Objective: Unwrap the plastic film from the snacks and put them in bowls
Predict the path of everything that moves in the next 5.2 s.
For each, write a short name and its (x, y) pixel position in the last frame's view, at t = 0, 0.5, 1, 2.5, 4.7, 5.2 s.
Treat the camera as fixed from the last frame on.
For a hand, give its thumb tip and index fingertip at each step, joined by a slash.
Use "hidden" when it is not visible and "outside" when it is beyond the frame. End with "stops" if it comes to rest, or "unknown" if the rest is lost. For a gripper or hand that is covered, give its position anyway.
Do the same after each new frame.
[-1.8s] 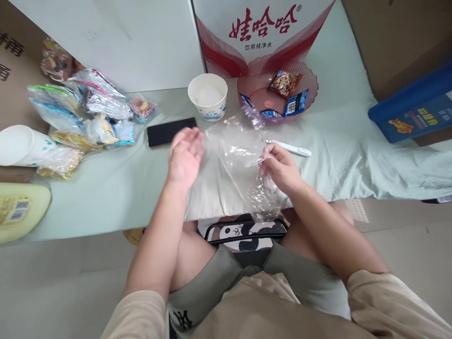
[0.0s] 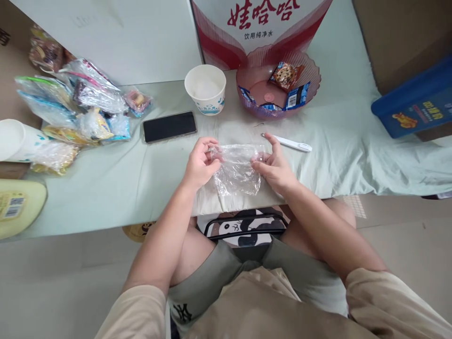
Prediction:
clear plastic film sheet: (237, 168) (240, 158) (240, 158) (245, 160) hidden hidden
left hand: (222, 163)/(215, 144) (233, 161)/(231, 154) (232, 158)/(230, 153) (250, 179)/(247, 159) (217, 159)/(216, 174) (221, 162)/(229, 172)
right hand: (250, 163)/(263, 134) (255, 158)/(248, 149) (249, 163)/(253, 156) (251, 181)/(251, 183) unknown

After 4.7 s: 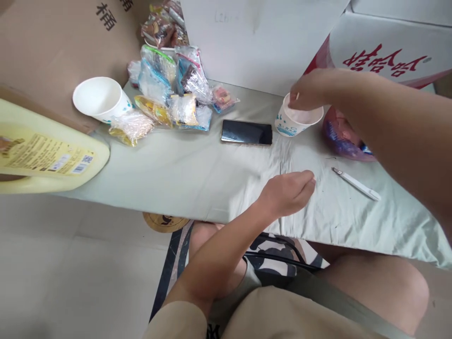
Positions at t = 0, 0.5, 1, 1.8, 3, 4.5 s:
clear plastic film sheet: (224, 97) (222, 95) (249, 119) (296, 161) (307, 172) (300, 184)
light blue snack packet: hidden hidden hidden (300, 160) (310, 171) (309, 183)
white craft knife: (356, 184) hidden hidden (355, 174) (335, 176) (338, 175)
left hand: (315, 180)/(305, 193) (309, 183)/(305, 193) (331, 179)/(327, 181) (313, 181)/(297, 157) (323, 189)/(300, 158) (288, 173)/(286, 170)

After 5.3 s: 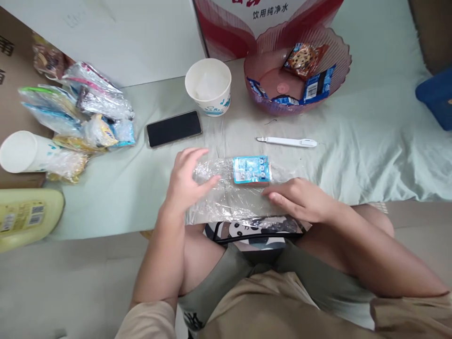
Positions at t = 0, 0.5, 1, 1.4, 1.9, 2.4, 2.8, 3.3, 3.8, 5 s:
clear plastic film sheet: (237, 193) (232, 195) (245, 189) (252, 189) (250, 190) (249, 190) (248, 190) (249, 191) (250, 193) (255, 183)
light blue snack packet: (251, 169) (253, 174) (287, 168) (291, 39) (269, 41) (274, 35) (266, 40) (294, 18) (286, 82) (287, 82)
round pastry in pinkish clear packet: hidden hidden (279, 173) (289, 60) (267, 62) (272, 59) (266, 57) stops
left hand: (222, 178)/(213, 155) (232, 162)/(233, 164) (220, 157)/(223, 160) (221, 157)/(228, 158) (222, 158)/(228, 162) (222, 159)/(228, 162) (221, 158)/(227, 162) (222, 158)/(229, 160) (224, 158)/(231, 159) (220, 152)/(210, 155)
right hand: (269, 198)/(267, 202) (257, 185)/(247, 168) (285, 180)/(275, 161) (285, 54)/(295, 39) (269, 69)/(269, 51) (270, 54)/(279, 41) (266, 63)/(268, 44) (299, 23)/(288, 23) (289, 71)/(281, 65) (302, 141)/(304, 146)

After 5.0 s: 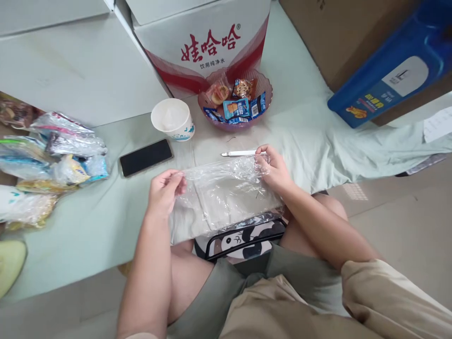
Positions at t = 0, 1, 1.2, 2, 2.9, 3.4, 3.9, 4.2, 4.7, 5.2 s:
clear plastic film sheet: (222, 193) (221, 178) (225, 183) (217, 186) (222, 202) (225, 180) (215, 184) (224, 185) (221, 176) (227, 191)
left hand: (187, 172)/(182, 176) (168, 179)/(162, 181) (166, 170)/(185, 169) (186, 183)/(181, 174) (195, 193)/(191, 174) (215, 179)/(212, 170) (203, 175)/(197, 181) (211, 177)/(207, 170) (215, 178)/(215, 175) (195, 176)/(198, 183)
right hand: (251, 152)/(257, 155) (262, 154)/(263, 153) (256, 151)/(258, 151) (256, 172)/(254, 178) (231, 202)/(227, 195) (219, 174)/(232, 173) (216, 186)/(231, 185) (221, 178)/(236, 180) (222, 173)/(222, 168) (240, 171)/(240, 176)

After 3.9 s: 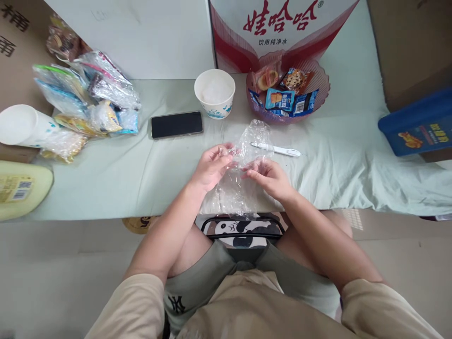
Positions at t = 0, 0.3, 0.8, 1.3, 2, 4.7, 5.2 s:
clear plastic film sheet: (242, 169) (248, 173) (248, 163) (250, 179) (244, 162) hidden hidden
film-wrapped yellow and blue snack packets: (104, 118) (104, 118) (104, 118) (104, 118) (104, 118) (85, 128) (218, 150)
left hand: (236, 157)/(223, 161) (239, 162)/(234, 153) (242, 164)/(240, 161) (225, 156)/(224, 163) (239, 165)/(233, 160) unknown
right hand: (245, 171)/(255, 174) (247, 165)/(261, 171) (253, 161)/(250, 156) (267, 164)/(266, 169) (252, 164)/(249, 166) (113, 131)/(103, 130) (250, 152)/(240, 138)

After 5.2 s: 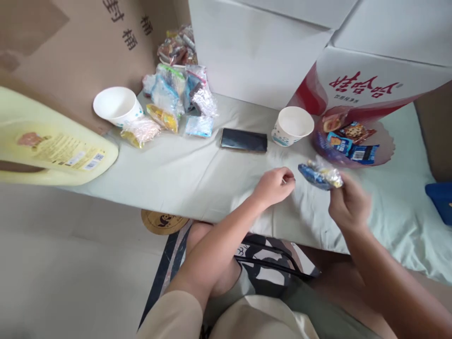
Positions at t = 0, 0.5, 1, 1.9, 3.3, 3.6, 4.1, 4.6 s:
film-wrapped yellow and blue snack packets: (320, 173) (356, 169) (340, 168) (336, 174) (332, 192) (332, 193) (330, 207) (318, 207)
white craft knife: (336, 183) (336, 183) (327, 183) (327, 183) (337, 185) stops
left hand: (295, 180)/(295, 183) (308, 173)/(291, 155) (300, 178)/(285, 156) (293, 175)/(291, 176) (270, 166)/(262, 161) (283, 176)/(278, 167) (287, 177)/(275, 173) (282, 176)/(275, 178)
right hand: (332, 181)/(323, 166) (334, 190)/(330, 177) (333, 188)/(319, 184) (325, 189)/(320, 182) (350, 199)/(340, 198) (321, 202)/(318, 193) (317, 230)/(308, 229) (301, 227)/(304, 224)

